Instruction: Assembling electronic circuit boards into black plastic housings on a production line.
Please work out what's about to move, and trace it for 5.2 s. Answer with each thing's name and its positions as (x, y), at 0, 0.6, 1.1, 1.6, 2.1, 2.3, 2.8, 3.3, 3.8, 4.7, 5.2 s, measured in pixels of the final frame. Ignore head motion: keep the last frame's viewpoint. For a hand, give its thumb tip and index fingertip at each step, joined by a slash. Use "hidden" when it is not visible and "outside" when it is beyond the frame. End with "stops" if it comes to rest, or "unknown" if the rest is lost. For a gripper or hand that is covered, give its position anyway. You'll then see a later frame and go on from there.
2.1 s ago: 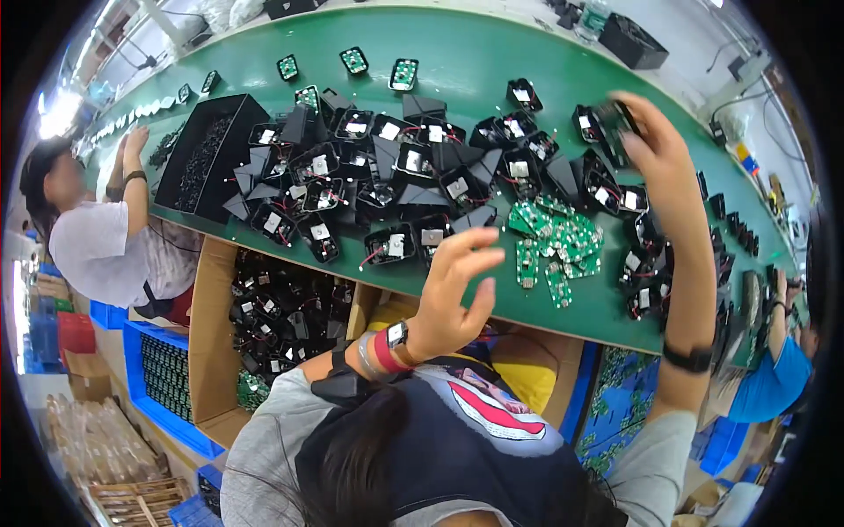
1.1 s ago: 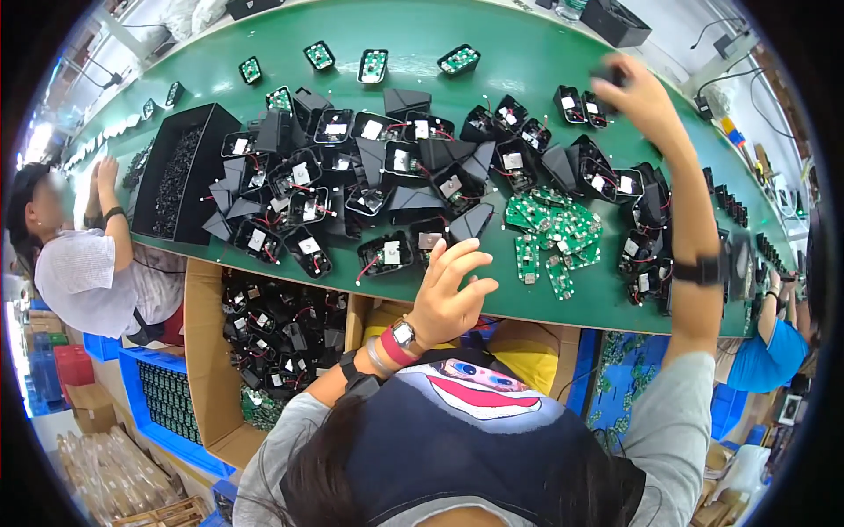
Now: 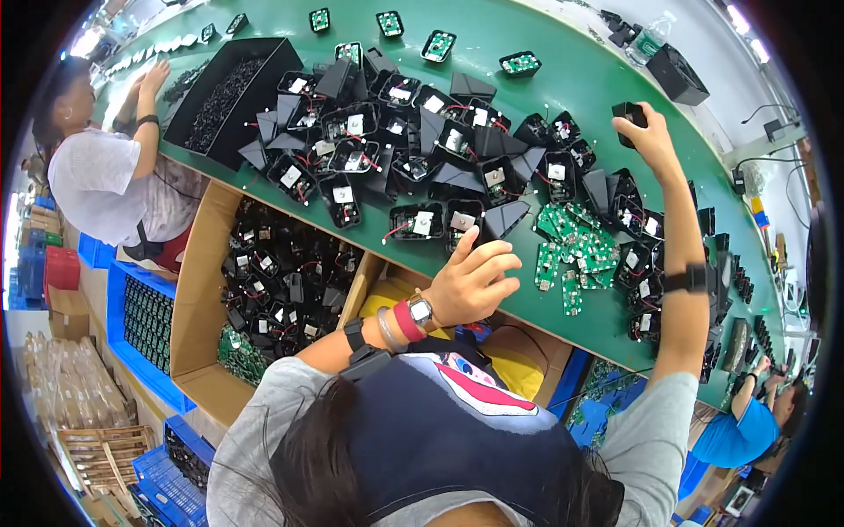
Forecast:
black plastic housing: (629, 123) (507, 141) (533, 271) (537, 267) (550, 289) (552, 295) (549, 288) (550, 300) (553, 298) (551, 303) (544, 294)
green circuit board: (571, 292) (571, 292) (571, 292) (563, 302) (611, 293) (599, 279) (572, 276) (564, 287) (572, 286) (566, 296) (565, 295)
left hand: (498, 278)/(508, 286) (497, 293)/(505, 289) (542, 272)/(560, 249) (548, 250)/(561, 230) (573, 274)/(577, 262) (575, 284)/(579, 273) (567, 263)/(580, 259) (567, 312)/(586, 273) (569, 316)/(592, 265) (557, 319)/(591, 274) (552, 317)/(597, 281)
right hand: (615, 126)/(625, 116) (507, 169)/(508, 127) (574, 316)/(599, 290) (557, 318)/(578, 302) (595, 308)/(626, 285) (586, 301)/(618, 272) (563, 301)/(587, 279) (586, 287)/(600, 266) (579, 310)/(591, 297) (572, 312)/(611, 269) (592, 317)/(588, 287)

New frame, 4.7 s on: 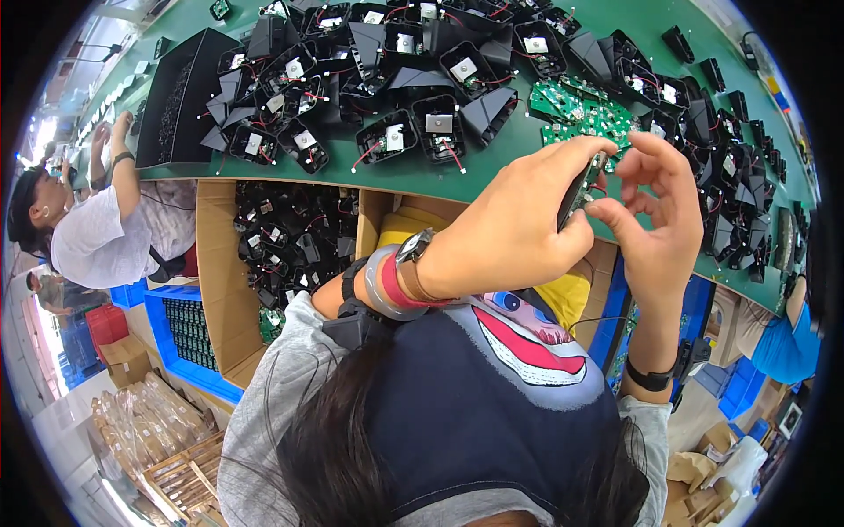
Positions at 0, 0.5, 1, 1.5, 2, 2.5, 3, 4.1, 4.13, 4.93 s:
black plastic housing: (572, 195) (576, 186) (582, 188) (578, 184) (575, 191) (570, 187) (577, 168) outside stops
green circuit board: (588, 184) (596, 183) (614, 179) (585, 187) (578, 187) (568, 183) (575, 162) outside stops
black plastic housing: hidden hidden hidden hidden hidden (670, 31) (670, 31) (654, 26) (654, 21) (497, 104)
left hand: (577, 212)/(606, 148) (572, 210)/(618, 157) (587, 194)/(602, 158) (571, 182)/(591, 150) (566, 203)/(588, 163) (555, 189)/(586, 152) (563, 182)/(570, 110) (544, 196)/(555, 188) (545, 198)/(557, 190) (512, 116)/(495, 66)
right hand: (595, 200)/(629, 136) (621, 202)/(610, 167) (621, 178)/(616, 176) (589, 177)/(594, 173) (576, 189)/(591, 169) (565, 208)/(578, 157) (578, 186)/(585, 145) (642, 26)/(655, 7) (642, 22)/(656, 6) (565, 126)/(577, 104)

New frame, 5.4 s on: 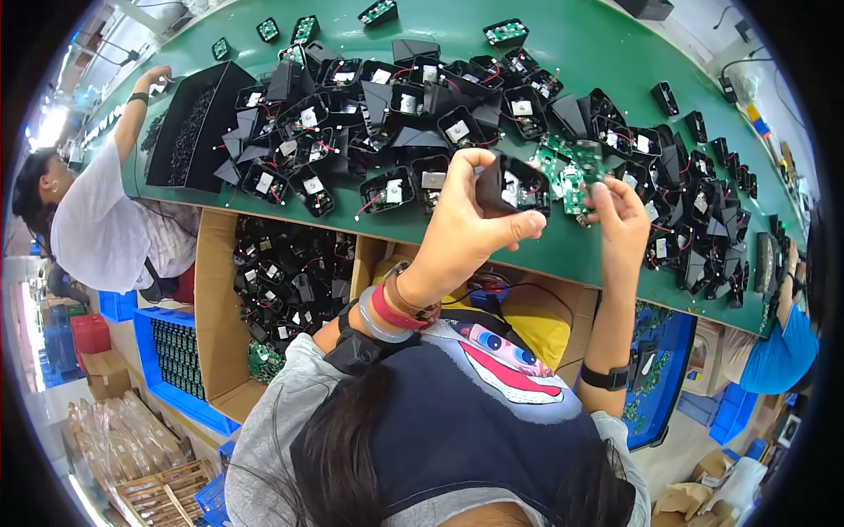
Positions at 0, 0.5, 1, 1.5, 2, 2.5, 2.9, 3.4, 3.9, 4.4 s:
black plastic housing: (514, 188) (523, 202) (530, 200) (517, 215) (522, 212) (533, 213) (533, 215) (534, 217) (536, 231) (532, 236)
green circuit board: (588, 169) (593, 174) (599, 243) (589, 255) (543, 233) (549, 236) (547, 239) (546, 241) (540, 217) (543, 227)
left hand: (534, 214)/(507, 169) (521, 197)/(525, 159) (537, 209)/(528, 140) (533, 205)/(545, 177) (541, 205)/(557, 181) (550, 218)/(560, 182) (546, 217)/(554, 181) (543, 218)/(551, 187) (534, 228)/(549, 184) (546, 254)/(561, 198)
right hand: (597, 188)/(595, 183) (606, 188)/(600, 190) (614, 234)/(619, 231) (600, 240)/(601, 237) (569, 212)/(559, 214) (573, 222)/(561, 223) (575, 235)/(561, 235) (573, 235)/(556, 232) (577, 231)/(569, 200) (555, 243)/(563, 234)

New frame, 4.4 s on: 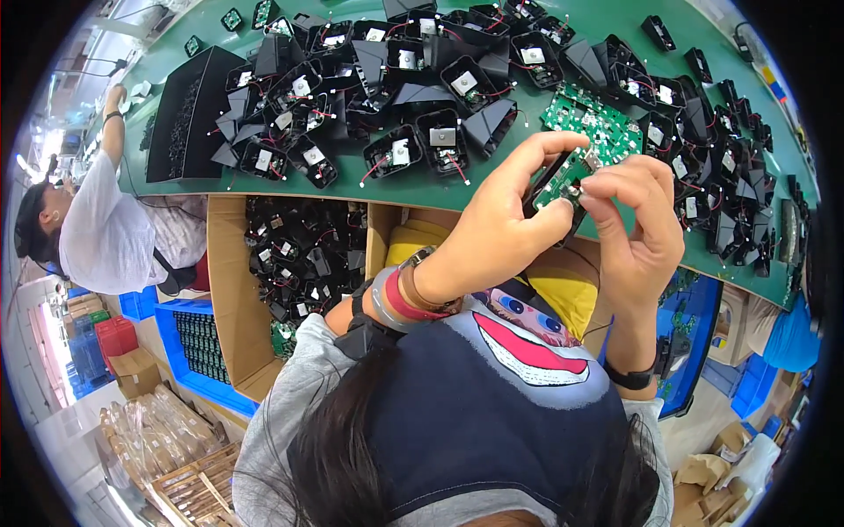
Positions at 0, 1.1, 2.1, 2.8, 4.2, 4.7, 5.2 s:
black plastic housing: (554, 192) (560, 209) (567, 185) (564, 191) (566, 184) outside outside
green circuit board: (566, 182) (573, 200) (587, 190) (571, 185) (569, 176) outside outside
black plastic housing: hidden hidden hidden hidden (646, 17) (646, 17) (612, 4)
left hand: (571, 213)/(584, 149) (565, 217)/(594, 155) (585, 219)/(583, 137) (573, 216)/(579, 134) (559, 191)/(582, 149) (521, 208)/(543, 204) (532, 211)/(543, 197)
right hand: (581, 200)/(590, 190) (589, 210)/(605, 178) (606, 176)/(610, 166) (583, 178)/(590, 156) (560, 198)/(576, 158) outside outside

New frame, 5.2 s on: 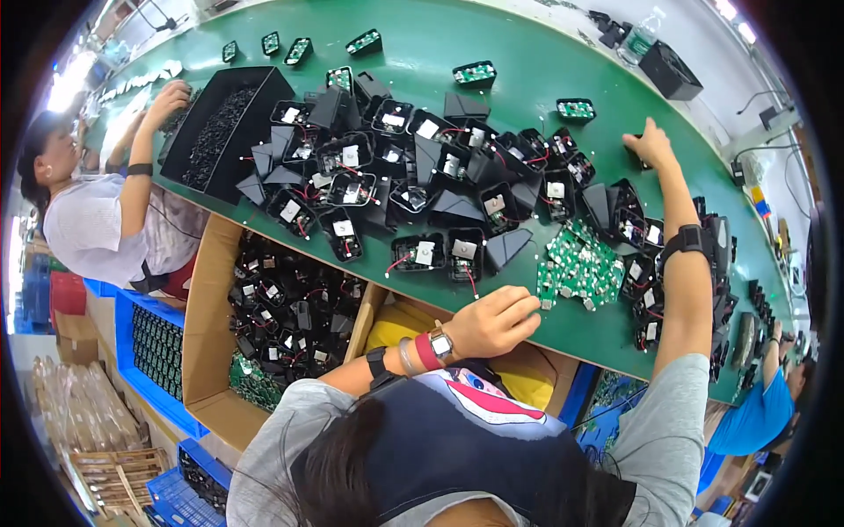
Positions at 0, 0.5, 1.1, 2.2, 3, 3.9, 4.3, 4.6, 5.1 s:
black plastic housing: (640, 153) (582, 277) (524, 323) (545, 339) (547, 348) (582, 338) (587, 329) (586, 333) (567, 354)
green circuit board: hidden hidden (548, 288) (599, 311) (585, 322) (590, 318) (587, 329) (638, 337) (588, 327)
left hand: (522, 325)/(535, 316) (522, 265)/(554, 253) (532, 278)/(538, 257) (567, 304)/(571, 303) (572, 326)/(574, 319) (570, 318)/(591, 293) (580, 342)/(592, 269) (567, 273)/(595, 277) (581, 297)/(606, 310)
right hand: (632, 138)/(643, 119) (593, 267)/(579, 211) (539, 300)/(557, 286) (602, 314)/(619, 274) (605, 320)/(612, 296) (614, 322)/(610, 324) (617, 331)/(615, 335) (649, 342)/(641, 339) (622, 321)/(617, 324)

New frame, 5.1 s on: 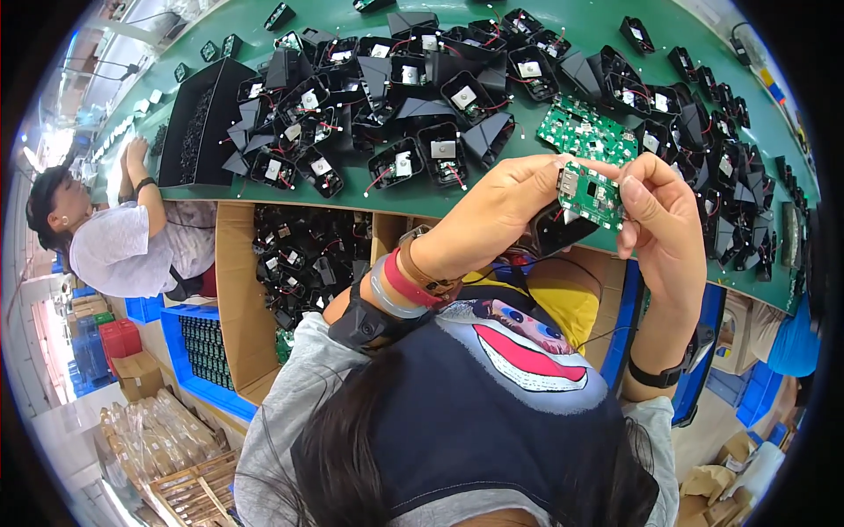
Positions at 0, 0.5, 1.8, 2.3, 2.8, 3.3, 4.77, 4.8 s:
black plastic housing: (561, 224) (564, 213) (562, 256) (559, 259) (559, 259) (547, 264) (563, 219) (565, 219)
green circuit board: (591, 195) (589, 202) (597, 215) (595, 217) (596, 221) (592, 236) (572, 220) (571, 220)
left hand: (563, 153)/(609, 171) (581, 243)/(606, 172) (590, 214)/(612, 209) (587, 191)/(613, 217) (600, 209)/(601, 227) (599, 225)/(597, 246) (567, 239)/(591, 166) (565, 239)/(592, 166)
right hand: (629, 177)/(629, 186) (629, 185)/(625, 197) (611, 200)/(610, 181) (612, 224)/(643, 188) (614, 230)/(623, 204) (614, 244)/(622, 184) (575, 215)/(576, 171) (572, 215)/(574, 167)

